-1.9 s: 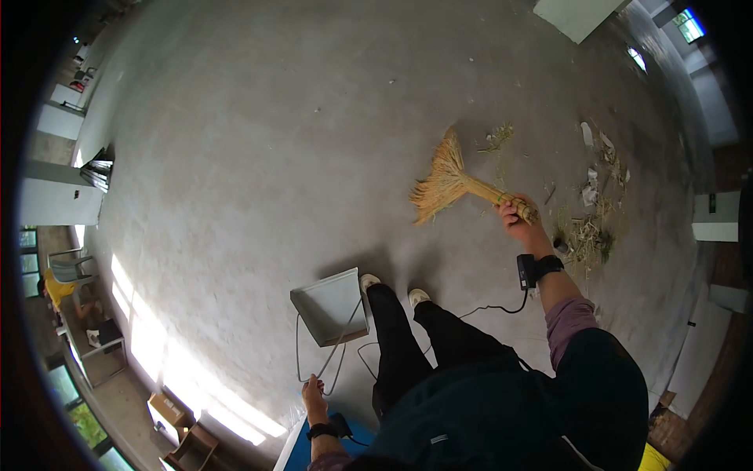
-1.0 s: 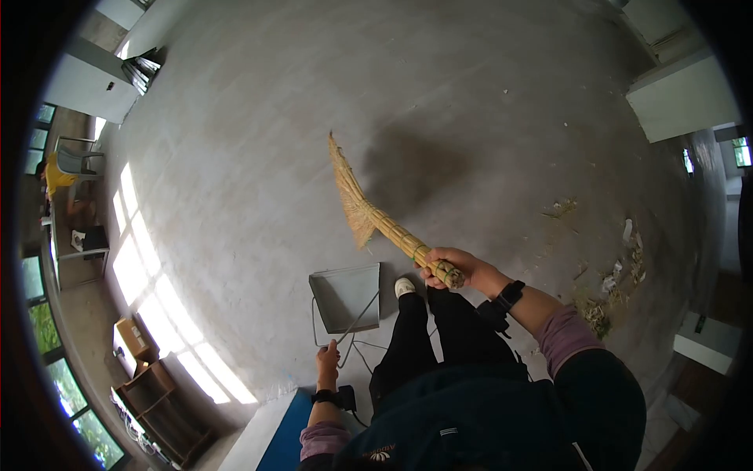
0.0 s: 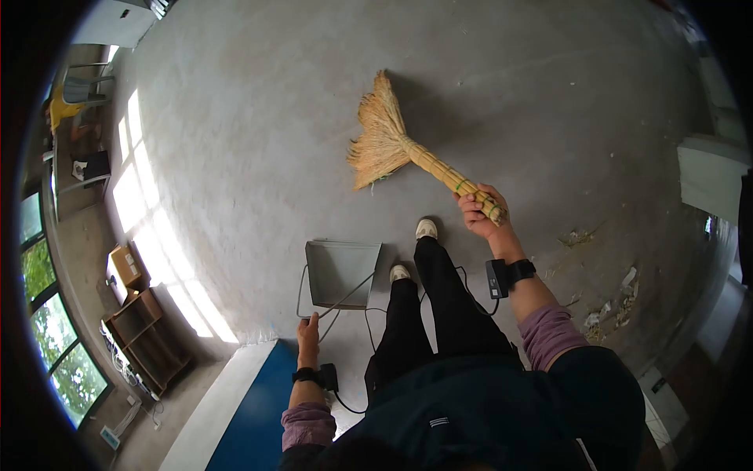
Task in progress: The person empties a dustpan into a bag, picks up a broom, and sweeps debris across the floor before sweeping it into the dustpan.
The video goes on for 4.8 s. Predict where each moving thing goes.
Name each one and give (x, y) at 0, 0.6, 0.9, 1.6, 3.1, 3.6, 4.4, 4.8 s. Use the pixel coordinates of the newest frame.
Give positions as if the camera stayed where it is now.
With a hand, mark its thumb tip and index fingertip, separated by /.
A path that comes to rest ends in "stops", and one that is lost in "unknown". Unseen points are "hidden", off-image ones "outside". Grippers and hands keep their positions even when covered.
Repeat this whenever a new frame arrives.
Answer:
straw broom: (408, 147) (490, 175) (340, 227) (217, 307) (181, 122) (150, 213) (163, 111) (118, 157)
gray metal dustpan with wire handle: (341, 276) (327, 286) (314, 297) (309, 309) (250, 278) (240, 255) (217, 259) (193, 256)
left hand: (315, 313)/(317, 323) (315, 320)/(317, 328) (330, 341)/(332, 348) (323, 348)/(329, 351) (256, 320)/(262, 326) (248, 309)/(254, 314) (220, 309)/(222, 314) (199, 304)/(201, 308)
right hand: (482, 184)/(457, 194) (526, 227)/(504, 228) (406, 296)/(394, 290) (233, 308)/(238, 308) (217, 119)/(223, 134) (159, 197)/(166, 207) (170, 112)/(175, 121) (128, 150)/(132, 156)

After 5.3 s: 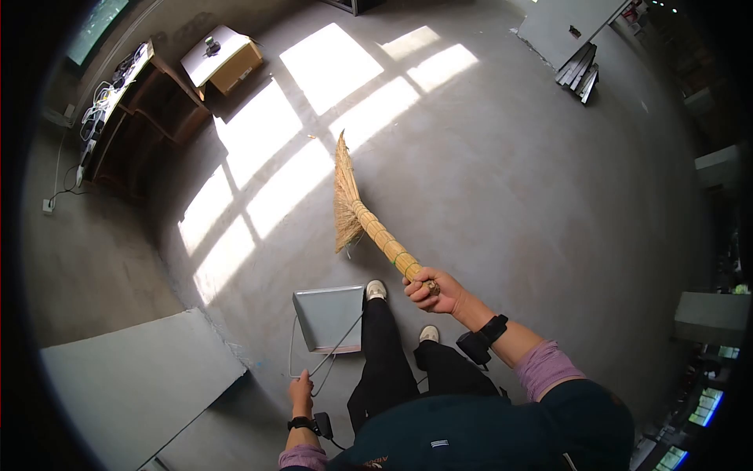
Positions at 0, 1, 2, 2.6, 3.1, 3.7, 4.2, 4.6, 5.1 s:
straw broom: (364, 217) (436, 203) (512, 442) outside outside (421, 450) outside outside outside
gray metal dustpan with wire handle: (331, 320) (338, 304) (364, 357) (310, 353) (321, 344) (332, 373) (317, 402) (316, 386) (319, 362)
left hand: (305, 371)/(309, 379) (299, 347)/(298, 357) (290, 361)/(281, 371) (246, 318)/(238, 319) (269, 333)/(260, 334) (266, 354)/(256, 355) (247, 360)/(234, 358) (255, 340)/(246, 337) (276, 333)/(270, 325)
right hand: (417, 276)/(409, 279) (479, 267)/(459, 267) outside/(470, 468) outside outside (393, 459)/(389, 458) outside outside outside

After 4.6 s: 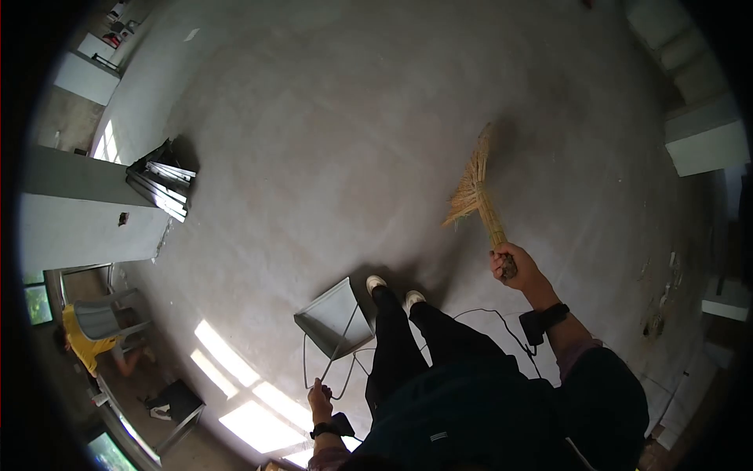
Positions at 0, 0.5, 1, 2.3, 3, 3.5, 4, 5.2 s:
straw broom: (482, 199) (321, 252) (253, 238) (444, 132) (592, 169) (456, 83) (406, 78) (517, 28)
gray metal dustpan with wire handle: (335, 320) (328, 328) (322, 323) (341, 237) (364, 202) (347, 211) (336, 194) (437, 82)
left hand: (316, 378)/(321, 385) (324, 366)/(328, 372) (322, 373)/(327, 382) (301, 283)/(301, 295) (313, 235)/(309, 246) (313, 231)/(308, 241) (312, 217)/(306, 226) (403, 83)/(394, 86)
right hand: (499, 250)/(497, 252) (383, 294)/(382, 296) (280, 238)/(281, 243) (462, 181)/(456, 185) (593, 198)/(591, 201) (489, 139)/(486, 143) (453, 103)/(441, 112) (534, 47)/(528, 49)

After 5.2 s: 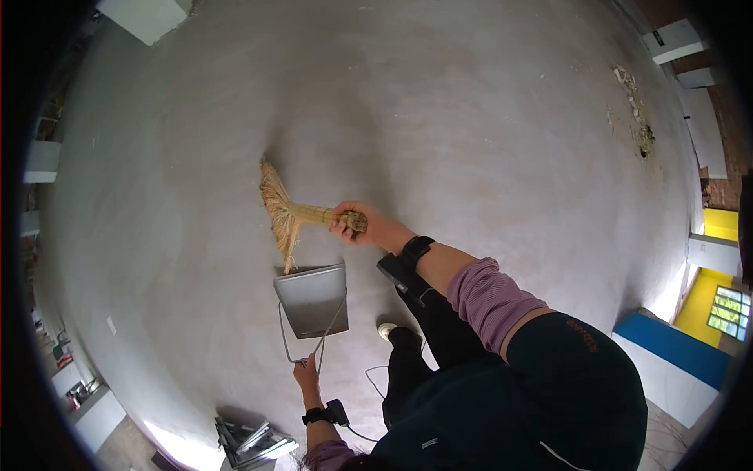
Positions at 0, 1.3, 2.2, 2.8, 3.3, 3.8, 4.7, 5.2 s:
straw broom: (295, 213) (395, 273) (534, 300) (498, 350) (539, 232) (582, 202) (559, 258) (601, 246)
gray metal dustpan with wire handle: (313, 301) (328, 304) (346, 287) (384, 182) (426, 146) (426, 149) (449, 156) (444, 151)
left hand: (311, 355)/(311, 363) (305, 337)/(304, 345) (294, 287)/(291, 299) (329, 180)/(321, 192) (373, 129)/(362, 135) (380, 126)/(372, 131) (420, 122)/(410, 128) (430, 116)/(420, 115)
right hand: (336, 213)/(334, 221) (435, 310)/(426, 314) (490, 356)/(486, 359) (501, 351)/(497, 354) (531, 199)/(528, 203) (565, 233)/(560, 232) (532, 241)/(528, 244) (579, 276)/(573, 277)

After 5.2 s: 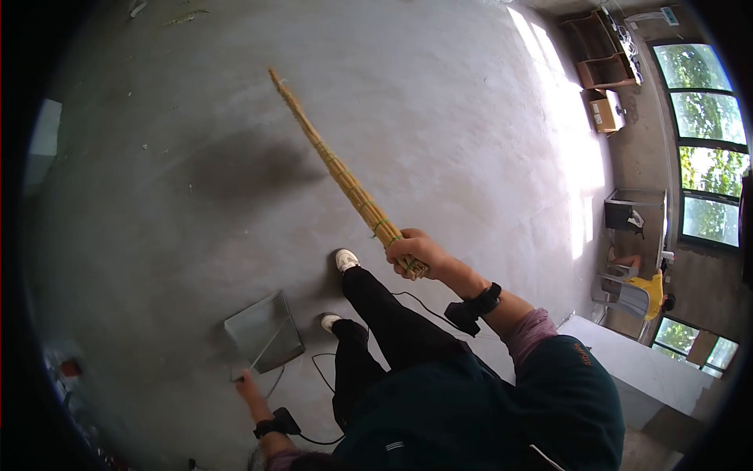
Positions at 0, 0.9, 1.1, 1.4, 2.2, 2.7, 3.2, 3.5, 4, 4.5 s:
straw broom: (341, 174) (233, 139) (221, 129) (230, 113) (120, 157) (140, 300) (145, 259) (117, 211) (157, 352) (179, 363)
gray metal dustpan with wire handle: (264, 334) (263, 339) (256, 341) (250, 342) (228, 345) (236, 349) (256, 340) stops
left hand: (241, 369)/(242, 372) (256, 376)/(261, 380) (255, 379)/(260, 382) (255, 382)/(261, 384) (246, 367)/(250, 371) (253, 360)/(266, 365) (281, 368)/(294, 366) (285, 370)/(295, 368) (293, 365)/(300, 361) (293, 367)/(303, 359)
right hand: (391, 249)/(392, 250) (256, 182)/(263, 185) (262, 169)/(269, 172) (239, 144)/(247, 142) (161, 178)/(169, 179) (159, 264)/(165, 264) (151, 209)/(161, 215) (127, 180)/(136, 182) (156, 319)/(162, 319) (167, 332)/(174, 333)

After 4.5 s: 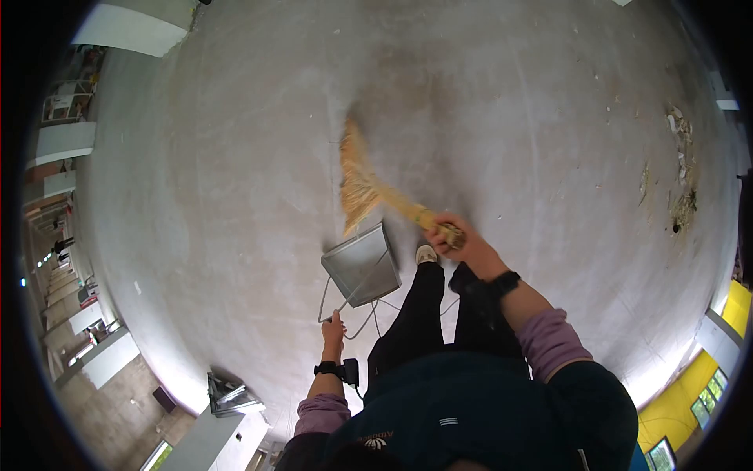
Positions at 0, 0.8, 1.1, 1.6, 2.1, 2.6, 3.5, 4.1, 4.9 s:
straw broom: (382, 192) (430, 95) (289, 125) (296, 127) (307, 71) (219, 116) outside outside outside
gray metal dustpan with wire handle: (361, 266) (347, 248) (339, 232) (328, 226) (317, 230) (323, 216) (314, 172) (301, 89) (302, 80)
left hand: (336, 309)/(342, 320) (325, 297)/(330, 307) (323, 285)/(329, 296) (327, 286)/(333, 299) (324, 271)/(330, 287) (320, 265)/(322, 281) (282, 224)/(284, 238) (263, 139)/(267, 151) (269, 130)/(272, 142)
right hand: (437, 218)/(430, 224) (501, 171)/(493, 174) (347, 161)/(350, 167) (364, 129)/(357, 143) (366, 111)/(363, 119) (250, 113)/(256, 115) (492, 2)/(478, 8) outside outside

